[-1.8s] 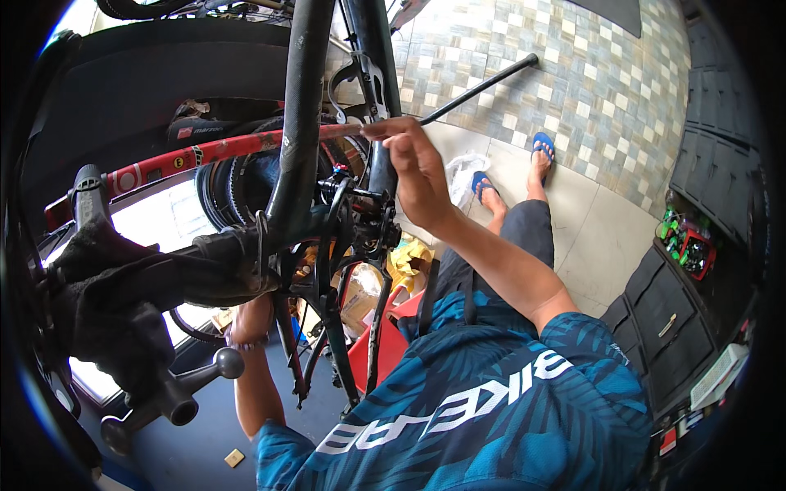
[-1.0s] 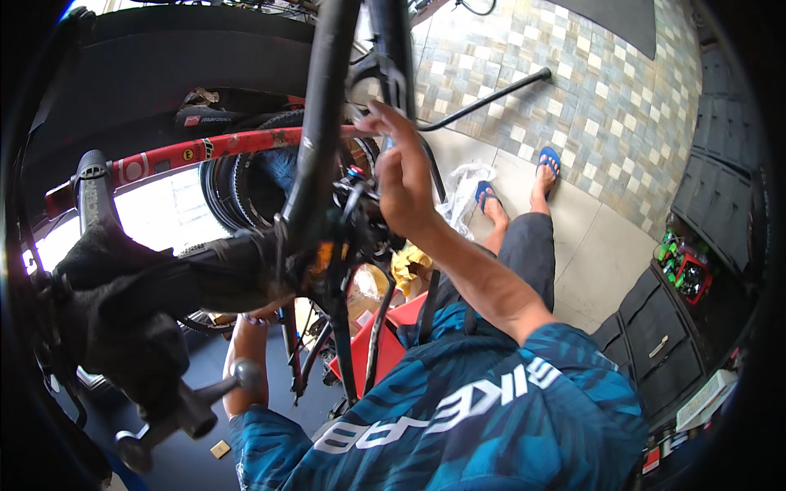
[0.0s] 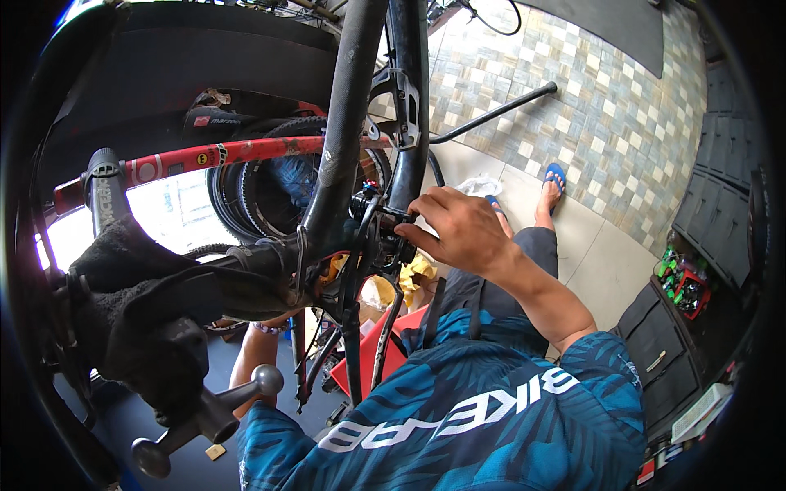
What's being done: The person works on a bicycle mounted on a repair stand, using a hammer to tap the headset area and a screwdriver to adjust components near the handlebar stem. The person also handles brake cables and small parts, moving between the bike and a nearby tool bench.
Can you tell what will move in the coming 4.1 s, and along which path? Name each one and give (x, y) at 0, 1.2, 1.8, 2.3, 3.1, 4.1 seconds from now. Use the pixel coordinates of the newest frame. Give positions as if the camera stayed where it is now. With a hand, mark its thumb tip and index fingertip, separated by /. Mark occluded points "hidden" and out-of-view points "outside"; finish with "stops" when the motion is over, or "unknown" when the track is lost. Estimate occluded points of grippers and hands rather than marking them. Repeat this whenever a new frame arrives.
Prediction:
hammer with black handle and blue-taped face: hidden hidden hidden hidden (638, 453) (450, 251)
left hand: (303, 266)/(311, 258) (321, 281)/(313, 245) (296, 271)/(299, 260) (521, 411)/(560, 385) (595, 431)/(611, 405) (324, 203)/(331, 193)
right hand: (402, 232)/(422, 214) (407, 235)/(424, 212) (504, 218)/(484, 232) (626, 348)/(628, 342) (628, 454)/(629, 459) (453, 249)/(442, 247)

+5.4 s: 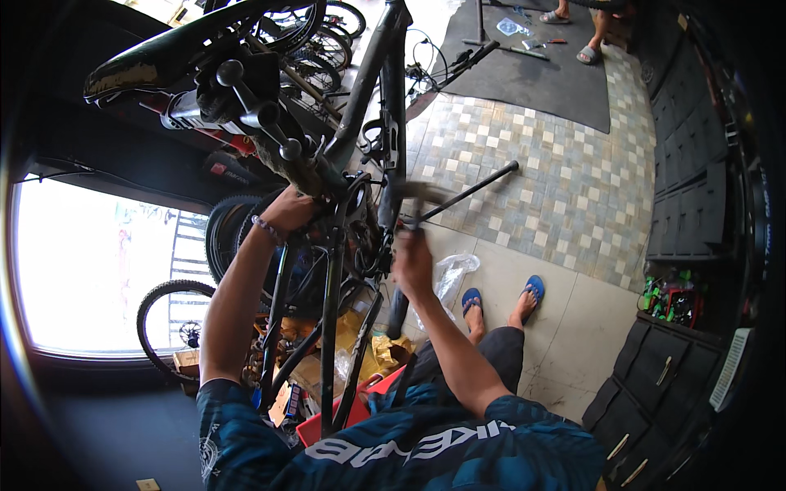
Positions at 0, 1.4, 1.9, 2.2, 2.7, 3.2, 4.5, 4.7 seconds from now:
hammer with black handle and blue-taped face: (411, 236) (422, 236) (416, 235) (424, 235) (438, 229) (416, 233) (423, 237) (409, 237)
left hand: (330, 199)/(333, 196) (319, 209)/(318, 213) (319, 214)/(319, 214) (321, 212)/(321, 212) (260, 256)/(280, 271) (271, 302)/(273, 331) stops
right hand: (408, 230)/(406, 234) (404, 236)/(405, 240) (404, 241)/(405, 247) (413, 239)/(410, 244) (429, 233)/(426, 240) (407, 239)/(410, 245) (405, 241)/(405, 247) (399, 244)/(403, 248)

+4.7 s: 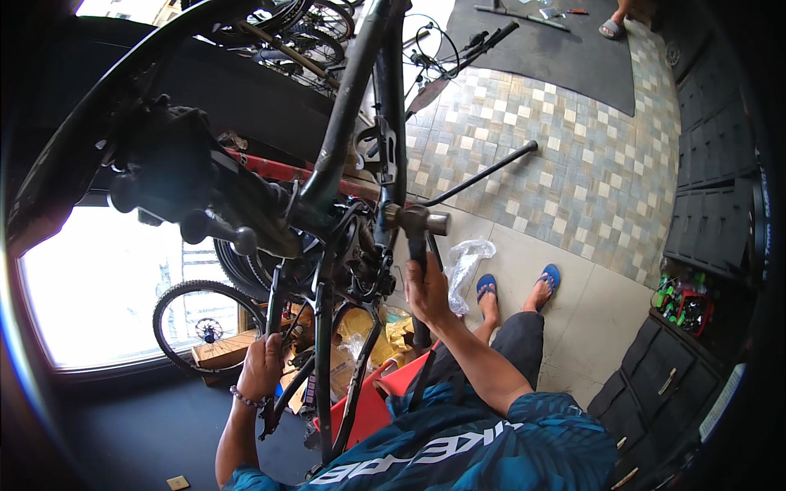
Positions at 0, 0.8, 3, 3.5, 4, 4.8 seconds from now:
hammer with black handle and blue-taped face: (418, 254) (501, 254) hidden (512, 214) (537, 177) (587, 87)
left hand: (275, 333)/(279, 358) (335, 359)/(315, 350) unknown
right hand: (406, 263)/(411, 265) (494, 263)/(502, 251) (516, 220)/(526, 208) (508, 221)/(519, 211) (526, 231)/(539, 221) (572, 107)/(575, 95)

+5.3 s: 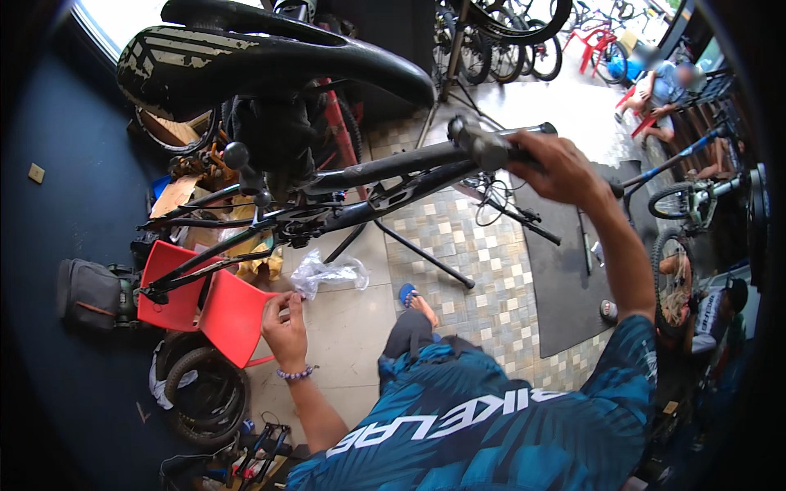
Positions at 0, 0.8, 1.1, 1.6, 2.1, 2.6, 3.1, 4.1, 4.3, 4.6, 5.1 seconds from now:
hammer with black handle and blue-taped face: (522, 155) (394, 120) (394, 155) (391, 174) (374, 174) (382, 174) (361, 166) (355, 176) (348, 160) (347, 154) (353, 159)
left hand: (295, 296)/(292, 296) (286, 252)/(282, 246) (263, 276)/(270, 266) (274, 263)/(274, 263) (277, 267)/(277, 262) (275, 265)/(280, 254) (303, 274)/(281, 270) (298, 270)/(296, 257) (295, 281)/(293, 268) (304, 254)/(300, 252) (306, 257)/(294, 263)
right hand: (509, 169)/(513, 147) (384, 138)/(376, 130) (393, 166)/(380, 164) (396, 178)/(385, 176) (379, 183)/(362, 177) (380, 180)/(365, 176) (341, 159)/(352, 178) (340, 174)/(346, 183) (333, 157)/(341, 169) (334, 155)/(341, 167) (343, 161)/(349, 166)

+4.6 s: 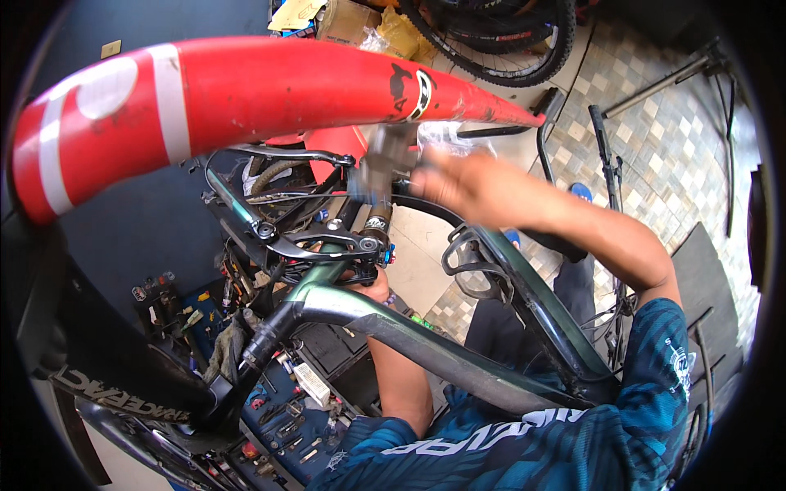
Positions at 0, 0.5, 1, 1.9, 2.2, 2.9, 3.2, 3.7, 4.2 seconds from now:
hammer with black handle and blue-taped face: (457, 188) (451, 219) (635, 474) (440, 434) (407, 388) (372, 269) (370, 263) (368, 262) (370, 268)
left hand: (347, 255)/(330, 272) (363, 237)/(348, 236) (258, 231)/(263, 206) (377, 223)/(421, 200) (360, 264)/(420, 242) (395, 233)/(430, 239) (409, 221)/(437, 223) (437, 204)/(436, 216) (384, 230)/(437, 225)
right hand: (414, 204)/(438, 196) (415, 235)/(444, 212) (569, 457)/(644, 446) (435, 430)/(449, 430) (406, 388)/(410, 383) (374, 271)/(383, 258) (374, 264)/(383, 256) (367, 260)/(386, 255) (373, 271)/(385, 261)

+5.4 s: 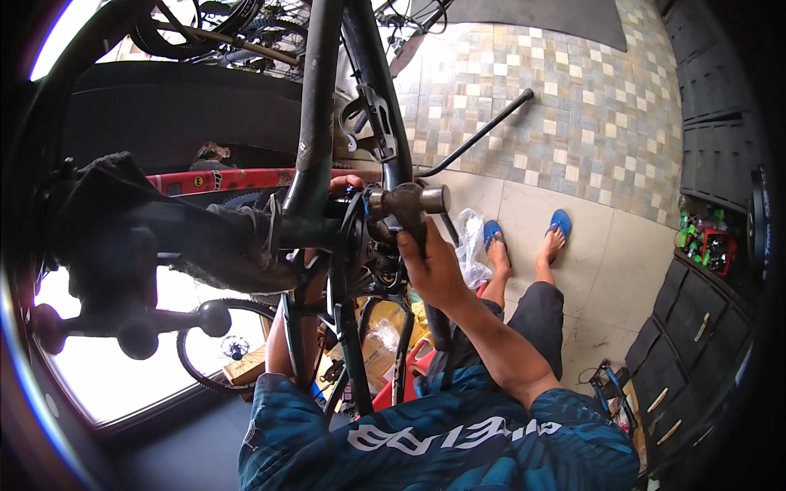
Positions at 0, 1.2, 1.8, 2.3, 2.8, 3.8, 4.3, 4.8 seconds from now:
hammer with black handle and blue-taped face: (418, 245) (679, 420) hidden (700, 420) hidden hidden hidden hidden
thin metal pick tool: hidden hidden hidden hidden hidden (532, 367) (459, 337) hidden
small black bolt: hidden hidden hidden hidden hidden (656, 195) (300, 81) (319, 184)
right hand: (400, 236)/(406, 219) (684, 412)/(687, 412) unknown

